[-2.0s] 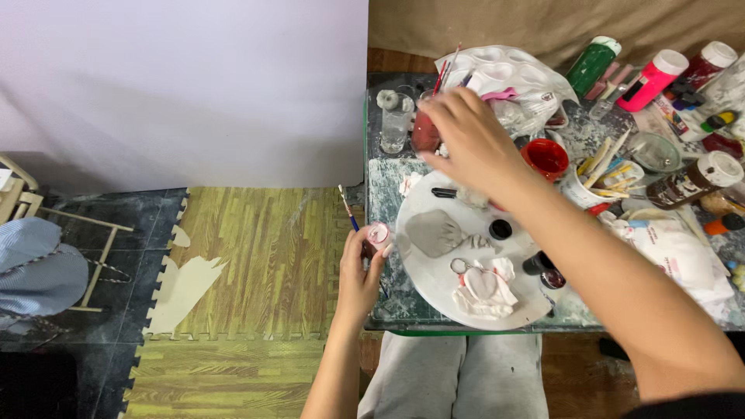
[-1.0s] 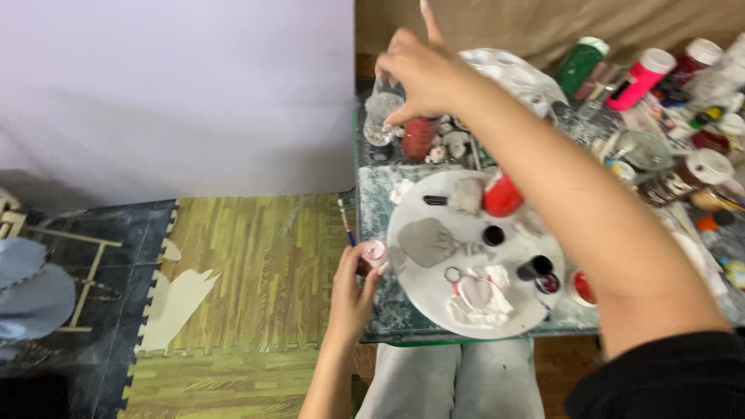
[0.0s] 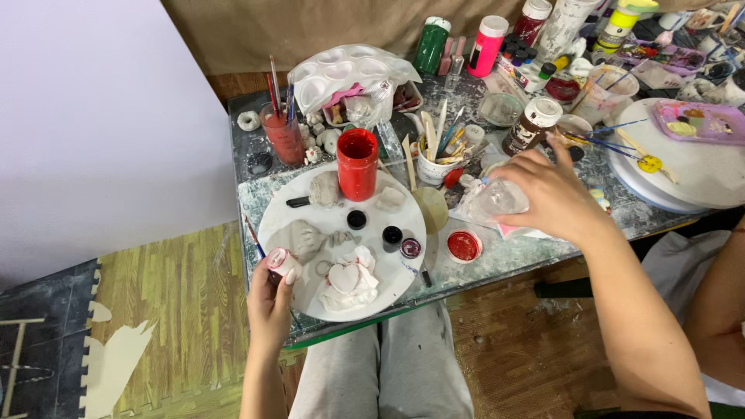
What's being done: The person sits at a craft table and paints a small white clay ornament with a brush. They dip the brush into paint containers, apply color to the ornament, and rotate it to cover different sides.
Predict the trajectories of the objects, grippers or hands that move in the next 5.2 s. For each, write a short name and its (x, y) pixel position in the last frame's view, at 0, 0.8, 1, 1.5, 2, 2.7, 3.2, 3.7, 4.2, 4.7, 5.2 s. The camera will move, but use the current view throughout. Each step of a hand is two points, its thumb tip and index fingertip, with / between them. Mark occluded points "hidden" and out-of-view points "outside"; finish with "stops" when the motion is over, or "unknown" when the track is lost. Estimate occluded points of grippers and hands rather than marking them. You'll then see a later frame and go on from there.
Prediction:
clear plastic cup: (495, 203) (468, 211) (462, 211) (455, 211) (450, 210) (452, 217) stops
clear spray bottle with white nozzle: hidden hidden hidden hidden (598, 187) (598, 187) (619, 212) (460, 278) (424, 248) (424, 248) (544, 225)
small jar of white paint: (282, 263) (283, 265) (282, 265) (287, 266) (291, 264) (350, 256) (392, 255) (383, 256) (388, 257) (389, 256) (364, 257)
blue-handled paintbrush: (261, 250) (262, 253) (262, 253) (265, 253) (269, 252) (327, 237) (363, 235) (352, 241) (359, 242) (362, 241) (335, 245)
left hand: (291, 273)/(283, 251) (294, 275)/(285, 253) (293, 274)/(283, 251) (297, 275)/(288, 254) (302, 276)/(293, 255) (361, 273)/(354, 250) (394, 271)/(385, 243) (382, 273)/(371, 245) (386, 273)/(374, 246) (389, 272)/(377, 246) (366, 274)/(356, 248)
right hand: (500, 225)/(494, 179) (464, 228)/(463, 189) (456, 225)/(459, 192) (445, 225)/(449, 189) (439, 220)/(448, 179) (579, 180)/(655, 166) (584, 201)/(642, 185) (436, 287)/(434, 223) (427, 266)/(402, 232) (425, 267)/(400, 232) (524, 218)/(570, 177)

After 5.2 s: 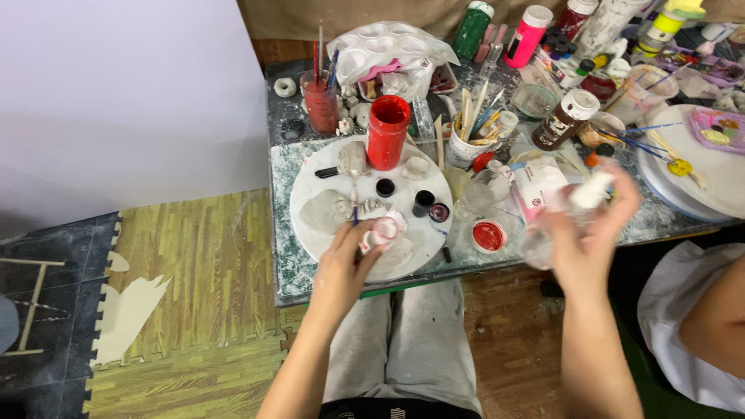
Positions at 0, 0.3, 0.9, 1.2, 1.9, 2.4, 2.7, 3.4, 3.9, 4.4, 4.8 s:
clear spray bottle with white nozzle: (565, 219) (562, 223) (552, 226) (542, 254) (422, 245) (423, 244) (423, 246) stops
small jar of white paint: (382, 233) (352, 228) (344, 243) (367, 245) (396, 239) stops
blue-handled paintbrush: (355, 219) (324, 216) (312, 227) (333, 227) (365, 225) stops
left hand: (383, 249)/(375, 223) (356, 245)/(343, 222) (347, 257)/(338, 230) (365, 255)/(357, 231) (392, 254)/(386, 226) stops
right hand: (546, 209)/(597, 172) (543, 211)/(579, 197) (531, 219)/(566, 202) (521, 247)/(579, 227) (425, 261)/(409, 226) (425, 261)/(411, 228) (424, 259)/(410, 227) (428, 257)/(412, 225) (427, 260)/(410, 231) stops

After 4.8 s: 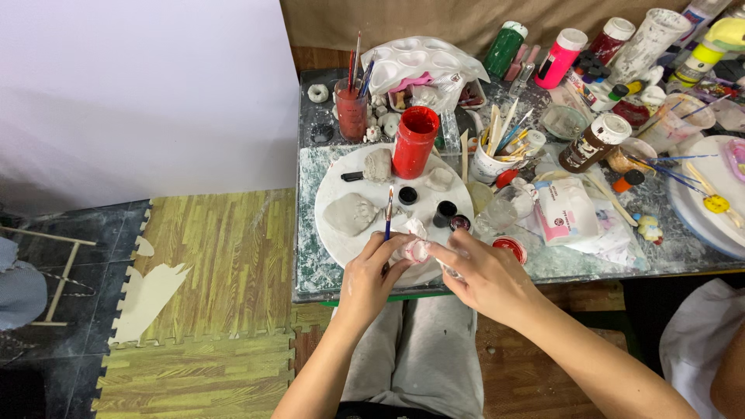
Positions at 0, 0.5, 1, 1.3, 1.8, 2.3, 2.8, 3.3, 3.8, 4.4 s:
clear spray bottle with white nozzle: (445, 260) (565, 245) (577, 249) stops
small jar of white paint: (416, 251) (415, 260) (406, 252) (398, 247) (393, 247) (409, 250) (418, 266) (416, 258) stops
small black jar lid with stained inside: (460, 223) (460, 223) (460, 223) (460, 223) (460, 223) (438, 256) (431, 262) stops
blue-handled paintbrush: (388, 232) (385, 234) (380, 230) (370, 228) (363, 232) (378, 237) (400, 246) (394, 230) (389, 242) (390, 239)
left hand: (409, 265)/(408, 237) (407, 267)/(407, 243) (409, 266)/(405, 237) (401, 262)/(394, 235) (391, 260)/(386, 234) (405, 268)/(401, 240) (411, 281)/(413, 252) (410, 268)/(413, 243) stops
right hand: (445, 273)/(433, 242) (552, 233)/(600, 214) (560, 230)/(602, 221) (556, 228)/(594, 222) (461, 243)/(483, 218) (449, 275)/(477, 236) (444, 281)/(443, 246) (446, 273)/(441, 249) (438, 274)/(439, 254) (434, 261)/(435, 241)

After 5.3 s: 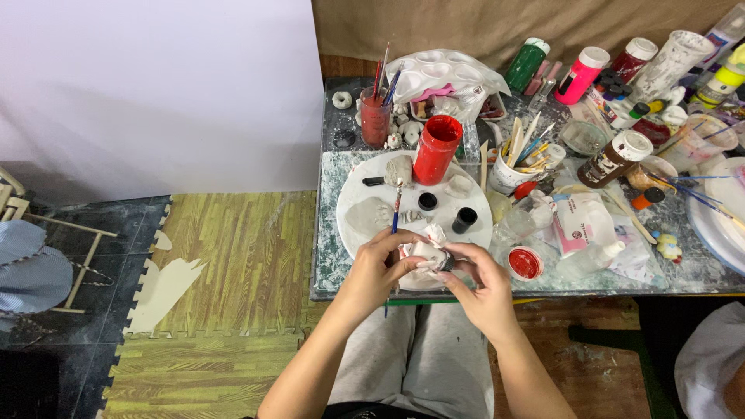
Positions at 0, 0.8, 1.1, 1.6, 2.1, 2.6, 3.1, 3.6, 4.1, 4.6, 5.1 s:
small jar of white paint: (427, 255) (433, 245) (436, 234) (389, 236) (390, 239) (392, 240) (434, 259) (630, 228) (540, 225) (436, 256) (454, 265)
small black jar lid with stained inside: (446, 261) (456, 247) (458, 233) (406, 232) (406, 236) (408, 237) (451, 250) (647, 221) (559, 219) (444, 249) (470, 260)
blue-handled paintbrush: (393, 230) (395, 228) (399, 223) (355, 231) (356, 233) (357, 234) (397, 248) (375, 240) (387, 238) (412, 246) (428, 249)
left hand: (426, 262)/(422, 239) (424, 262)/(419, 235) (430, 247)/(427, 219) (385, 251)/(379, 228) (387, 253)/(382, 231) (388, 253)/(384, 232) (427, 279)/(427, 248) (395, 247)/(403, 234) (401, 249)/(416, 243) (432, 266)/(439, 257) (448, 280)/(452, 267)
right hand: (442, 275)/(449, 247) (452, 260)/(456, 237) (454, 245)/(458, 220) (425, 295)/(437, 275) (429, 291)/(437, 264) (432, 291)/(443, 262) (431, 278)/(460, 241) (612, 225)/(652, 206) (521, 234)/(551, 210) (437, 280)/(450, 240) (476, 274)/(465, 246)

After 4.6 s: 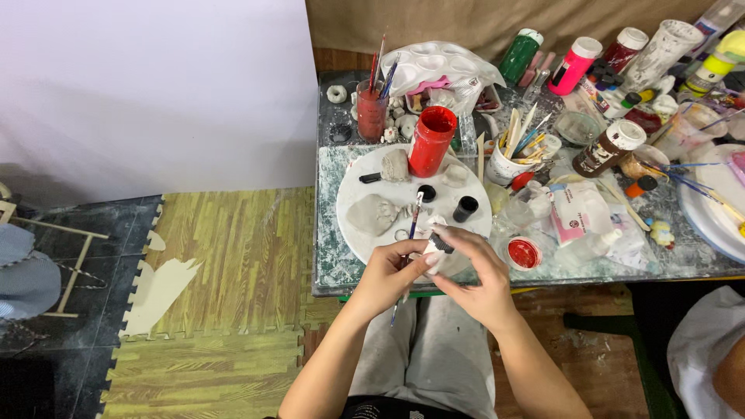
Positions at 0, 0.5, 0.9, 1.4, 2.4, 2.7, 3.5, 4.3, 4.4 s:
small jar of white paint: (434, 249) (452, 258) (452, 245) (548, 235) (503, 247) (569, 235) (465, 260) (439, 250) (438, 252)
small black jar lid with stained inside: (442, 242) (468, 252) (467, 234) hidden hidden (580, 230) hidden (455, 240) (454, 243)
blue-handled paintbrush: (410, 240) (426, 242) (423, 229) (370, 224) (389, 238) (386, 241) (391, 240) (418, 235) (418, 235)
left hand: (431, 259)/(437, 250) (446, 272)/(450, 259) (446, 253)/(445, 233) (383, 229)/(400, 221) (400, 248)/(417, 244) (399, 247)/(415, 246) (408, 249)/(421, 246) (432, 262)/(434, 249) (429, 264)/(431, 247)
right hand: (435, 273)/(448, 232) (475, 265)/(463, 238) (446, 282)/(469, 228) (534, 245)/(543, 230) (487, 265)/(528, 252) (521, 251)/(552, 244) (455, 275)/(496, 244) (440, 280)/(460, 239) (463, 264)/(464, 232)

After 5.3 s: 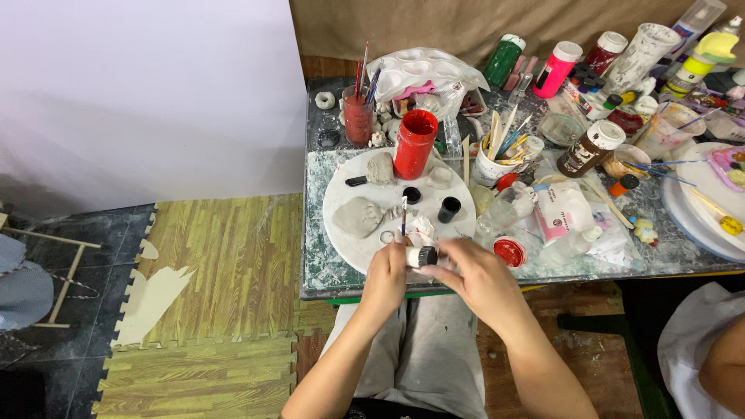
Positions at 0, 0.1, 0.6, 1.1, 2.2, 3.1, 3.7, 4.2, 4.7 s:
small jar of white paint: (414, 256) (414, 258) (419, 262) (402, 262) (423, 282) (399, 264) stops
small black jar lid with stained inside: (428, 256) (427, 261) (436, 264) (487, 235) (461, 228) stops
blue-handled paintbrush: (403, 236) (400, 234) (411, 245) (409, 250) (434, 255) (512, 273) (469, 319) (458, 308) (455, 299)
left hand: (397, 239)/(412, 256) (394, 240)/(409, 252) (404, 244)/(424, 260) (392, 238)/(411, 268) (413, 260)/(427, 287) (386, 239)/(405, 265) (384, 238)/(406, 272) stops
right hand: (424, 270)/(436, 237) (426, 280)/(429, 245) (448, 282)/(432, 267) (479, 249)/(494, 229) (435, 265)/(434, 242) (526, 271)/(514, 271) (452, 311)/(465, 307) (436, 295)/(447, 295) (436, 286)/(444, 285)

